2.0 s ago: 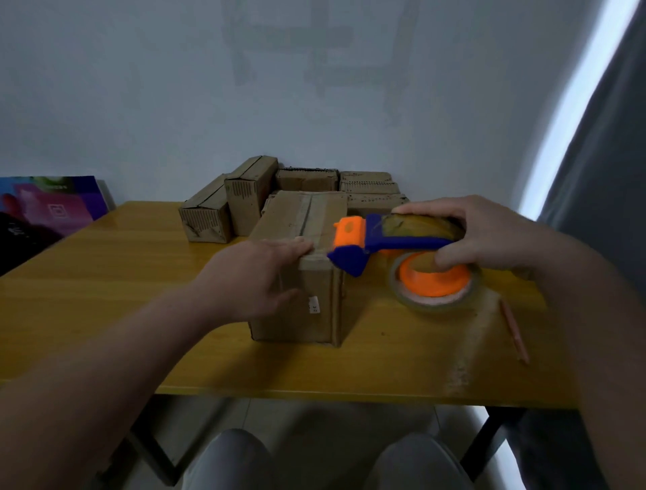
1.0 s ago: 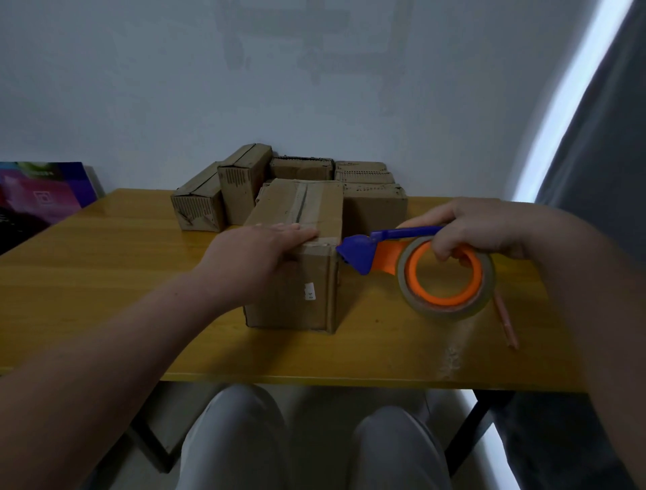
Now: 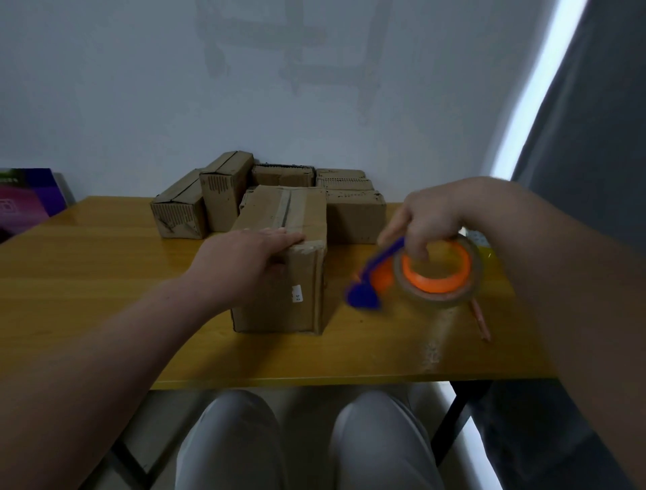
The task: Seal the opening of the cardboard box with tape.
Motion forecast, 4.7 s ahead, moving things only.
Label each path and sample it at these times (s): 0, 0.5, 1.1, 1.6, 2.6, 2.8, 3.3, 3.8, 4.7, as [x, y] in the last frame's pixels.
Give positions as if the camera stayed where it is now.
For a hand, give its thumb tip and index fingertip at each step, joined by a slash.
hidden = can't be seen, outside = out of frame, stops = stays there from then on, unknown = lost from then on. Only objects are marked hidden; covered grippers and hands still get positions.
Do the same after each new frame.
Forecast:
orange and blue tape dispenser: [416, 270] [373, 261] [379, 282] stops
large cardboard box with white labels: [283, 261] [283, 260] [285, 260] [283, 259] [266, 237] [268, 229] [274, 246] [270, 257] [268, 257]
left hand: [281, 252]/[311, 215] [282, 252]/[305, 218] [300, 242]/[311, 239] [306, 255]/[304, 253] [247, 185]/[212, 142] [252, 165]/[226, 120] [287, 149]/[279, 133] [299, 188]/[292, 164] [251, 173]/[262, 155]
right hand: [413, 259]/[377, 249] [379, 260]/[375, 233] [335, 247]/[320, 229] [314, 259]/[312, 244] [316, 152]/[317, 171] [324, 143]/[324, 166] [340, 137]/[335, 171] [348, 168]/[323, 189] [271, 165]/[270, 164]

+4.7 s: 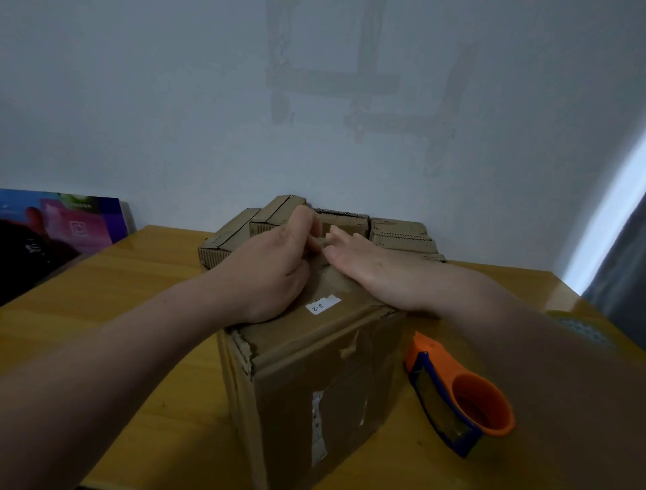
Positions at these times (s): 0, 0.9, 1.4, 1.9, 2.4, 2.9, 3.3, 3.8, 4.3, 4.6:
orange and blue tape dispenser: [456, 396] [456, 396] [456, 396] [456, 396] [462, 409] [562, 382] [607, 410] [623, 421] [629, 317] [525, 277]
large cardboard box with white labels: [313, 364] [319, 374] [312, 380] [315, 393] [352, 380] [433, 385] [466, 387] [470, 359] [474, 368] [454, 362]
left hand: [304, 256]/[320, 240] [320, 257]/[330, 241] [322, 258]/[330, 245] [371, 341]/[354, 254] [391, 308]/[361, 214] [364, 336]/[378, 243] [383, 361]/[400, 270] [440, 290]/[450, 263] [508, 375]/[511, 316] [408, 371]/[463, 332]
right hand: [329, 246]/[327, 236] [382, 235]/[355, 244] [403, 263]/[358, 281] [430, 251]/[413, 274] [456, 402]/[443, 355] [549, 335]/[525, 316] [585, 341]/[578, 337] [622, 364]/[600, 359] outside/[641, 282] [561, 260]/[541, 241]

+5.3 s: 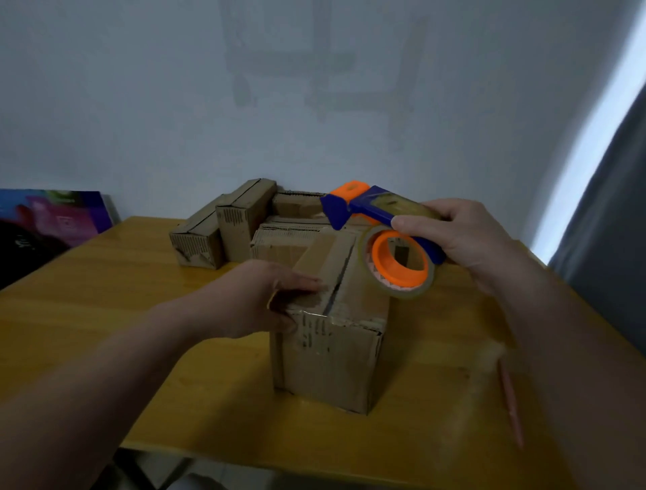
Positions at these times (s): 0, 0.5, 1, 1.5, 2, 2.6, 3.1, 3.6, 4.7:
orange and blue tape dispenser: [387, 232] [373, 243] [372, 301] [397, 332] [393, 336] [378, 337] [379, 340] [377, 347] [427, 382]
large cardboard box with white labels: [331, 321] [318, 343] [318, 343] [318, 343] [318, 343] [306, 347] [305, 352] [306, 354] [321, 339]
left hand: [293, 321]/[331, 278] [280, 207]/[306, 255] [282, 272]/[285, 280] [258, 281]/[246, 302] [273, 311]/[268, 322] [293, 327]/[289, 261] [323, 345]/[345, 297] [317, 354]/[343, 319] [328, 352]/[357, 303]
right hand: [387, 222]/[393, 221] [400, 257]/[387, 198] [392, 300]/[365, 234] [425, 327]/[377, 261] [423, 344]/[380, 272] [406, 360]/[382, 276] [407, 365]/[380, 278] [387, 360]/[369, 278] [430, 402]/[415, 317]

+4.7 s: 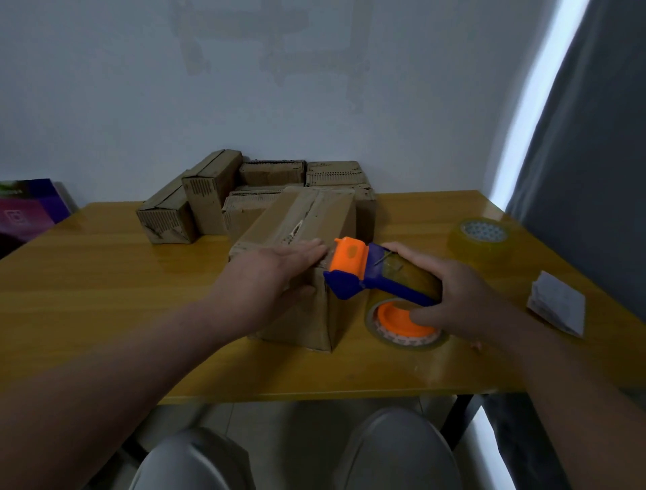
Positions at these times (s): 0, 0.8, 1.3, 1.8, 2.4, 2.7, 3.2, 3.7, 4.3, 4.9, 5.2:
orange and blue tape dispenser: [392, 286] [451, 301] [413, 299] [403, 287] [376, 325] stops
large cardboard box with white labels: [298, 268] [304, 270] [299, 269] [297, 269] [294, 269] [293, 269] [295, 271] [290, 270] [283, 270] stops
left hand: [307, 288]/[328, 240] [308, 286]/[325, 244] [311, 286]/[329, 243] [315, 274]/[330, 247] [308, 269]/[313, 266] [310, 263]/[314, 257] [282, 282]/[289, 252] [274, 264]/[280, 261] [252, 240]/[260, 230] [226, 259]/[239, 238] [229, 268]/[245, 242]
right hand: [398, 314]/[379, 240] [465, 321]/[430, 257] [408, 300]/[367, 261] [382, 285]/[388, 240] [337, 273]/[313, 232] [327, 279]/[304, 240] [311, 283]/[301, 240] [309, 268]/[309, 248] [287, 265]/[301, 256] [257, 283]/[274, 242] [263, 267]/[270, 250]

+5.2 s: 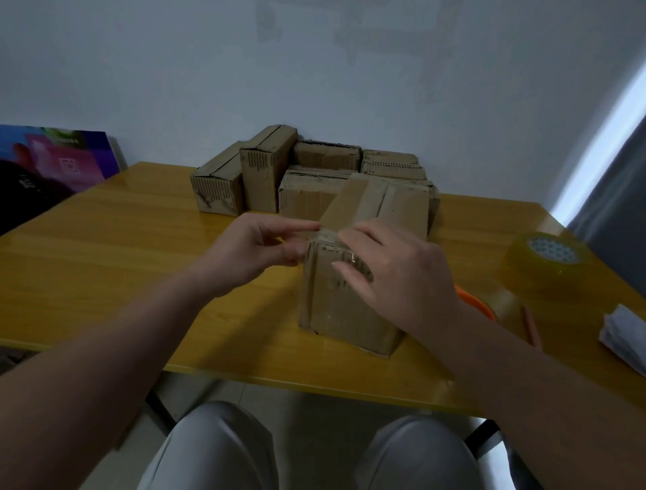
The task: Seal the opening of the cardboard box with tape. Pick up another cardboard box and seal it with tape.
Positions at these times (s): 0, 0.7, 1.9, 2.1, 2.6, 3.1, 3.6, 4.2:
large cardboard box with white labels: [361, 263] [363, 262] [362, 265] [364, 267] [364, 284] [372, 277] [502, 107] [522, 163]
small cardboard box with printed marks: [430, 200] [430, 200] [430, 200] [430, 200] [430, 200] [430, 200] [430, 200] [411, 201]
left hand: [306, 253]/[322, 227] [319, 274]/[327, 238] [319, 266]/[325, 235] [316, 267]/[326, 239] [309, 227]/[321, 236] [322, 198]/[330, 195] [425, 92]/[421, 92] [425, 201]/[418, 170]
right hand: [339, 257]/[346, 240] [342, 251]/[353, 256] [383, 297]/[367, 253] [391, 309]/[374, 268] [327, 269]/[371, 214] [330, 263]/[365, 207] [512, 71]/[523, 80] [495, 166]/[528, 143]

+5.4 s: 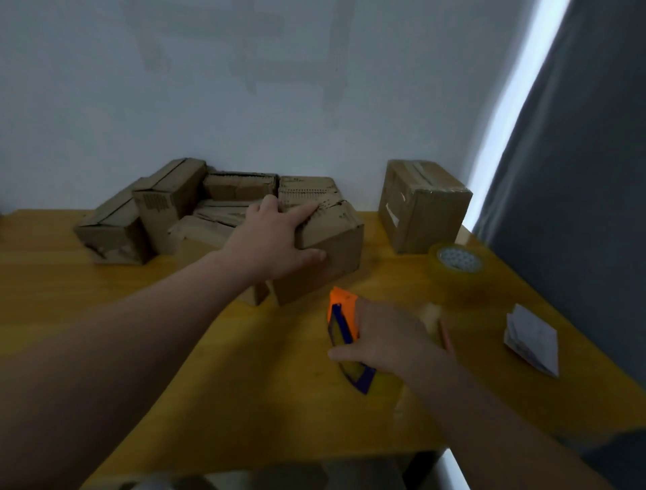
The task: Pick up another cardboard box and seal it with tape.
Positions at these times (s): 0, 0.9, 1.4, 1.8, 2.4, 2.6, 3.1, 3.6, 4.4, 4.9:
orange and blue tape dispenser: [355, 338] [321, 264] [303, 278] [306, 277] [310, 293] [316, 299] [367, 300] [369, 318] [368, 321] [346, 327]
small cardboard box with printed marks: [315, 248] [257, 369] [253, 363] [227, 368] [227, 368] [227, 368] [227, 368] [227, 368] [233, 361] [227, 367]
cardboard box with brown tape patch: [207, 248] [156, 261] stops
left hand: [327, 247]/[316, 191] [248, 324]/[259, 324] [236, 314]/[246, 293] [201, 254]/[230, 287] [196, 305]/[196, 309] [201, 313]/[203, 316] [186, 300]/[183, 318] [203, 321]/[191, 348] [235, 335]/[226, 296] [249, 370]/[247, 285]
right hand: [328, 350]/[357, 321] [308, 264]/[326, 231] [283, 282]/[289, 237] [285, 284]/[287, 236] [260, 301]/[261, 250] [266, 313]/[267, 262] [337, 320]/[315, 263] [332, 328]/[322, 279] [345, 346]/[329, 286] [328, 336]/[318, 284]

